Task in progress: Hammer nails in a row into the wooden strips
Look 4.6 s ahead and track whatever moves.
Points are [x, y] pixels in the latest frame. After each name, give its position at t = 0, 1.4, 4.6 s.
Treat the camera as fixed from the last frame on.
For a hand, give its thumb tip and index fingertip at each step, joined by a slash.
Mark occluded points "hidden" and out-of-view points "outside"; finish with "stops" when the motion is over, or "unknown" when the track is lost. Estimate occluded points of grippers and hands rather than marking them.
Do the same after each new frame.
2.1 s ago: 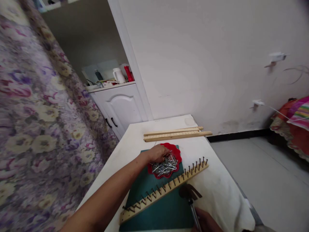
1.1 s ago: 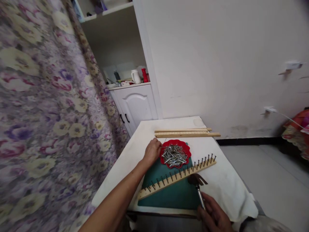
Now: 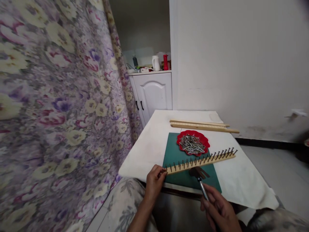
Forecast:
claw hammer: [203, 189] [172, 181] [211, 179]
left hand: [165, 172]/[167, 174] [164, 173]/[165, 177] [186, 134]/[187, 134]
right hand: [204, 198]/[200, 186] [171, 190]/[168, 179] [215, 187]/[205, 177]

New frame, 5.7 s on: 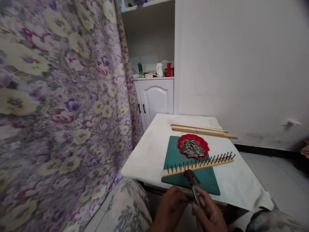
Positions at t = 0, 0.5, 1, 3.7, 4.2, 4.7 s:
claw hammer: [195, 193] [195, 194] [193, 194] hidden hidden [214, 178]
left hand: [185, 201]/[187, 205] [162, 169]/[164, 171] [164, 170]/[165, 172] [192, 144]/[193, 146] [191, 142]/[194, 141] [198, 145]/[195, 144]

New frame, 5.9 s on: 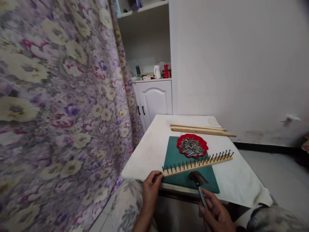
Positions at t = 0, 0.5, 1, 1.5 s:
claw hammer: [201, 193] [199, 194] [198, 195] [186, 190]
right hand: [201, 204]/[200, 191] [199, 204]/[198, 191] [197, 205]/[196, 192] [185, 198]/[182, 189]

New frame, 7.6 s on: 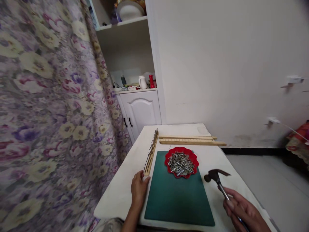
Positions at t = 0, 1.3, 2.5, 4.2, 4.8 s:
claw hammer: [224, 192] [197, 194] [194, 198] stops
wooden strip studded with nails: [152, 153] [153, 150] [153, 150] [153, 145] [154, 148]
left hand: [147, 177]/[144, 172] [148, 169]/[146, 168] [149, 168]/[146, 169] [149, 160]/[146, 158] [151, 166]/[148, 164]
right hand: [228, 195]/[220, 186] [198, 201]/[193, 193] [196, 206]/[188, 197] stops

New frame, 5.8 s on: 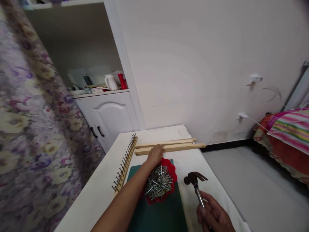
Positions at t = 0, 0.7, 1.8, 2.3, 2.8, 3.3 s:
claw hammer: [200, 198] [216, 196] [232, 225] [222, 223] [219, 225] [215, 228]
flat wooden strip with marked holes: [167, 147] [170, 138] outside outside outside outside
left hand: [161, 152]/[163, 149] [169, 140]/[170, 139] outside [144, 231]/[151, 227] outside/[157, 224] outside/[148, 226]
right hand: [201, 202]/[197, 192] [215, 197]/[210, 186] [224, 206]/[222, 191] [213, 206]/[212, 191] [211, 206]/[208, 191] [206, 206]/[203, 207]

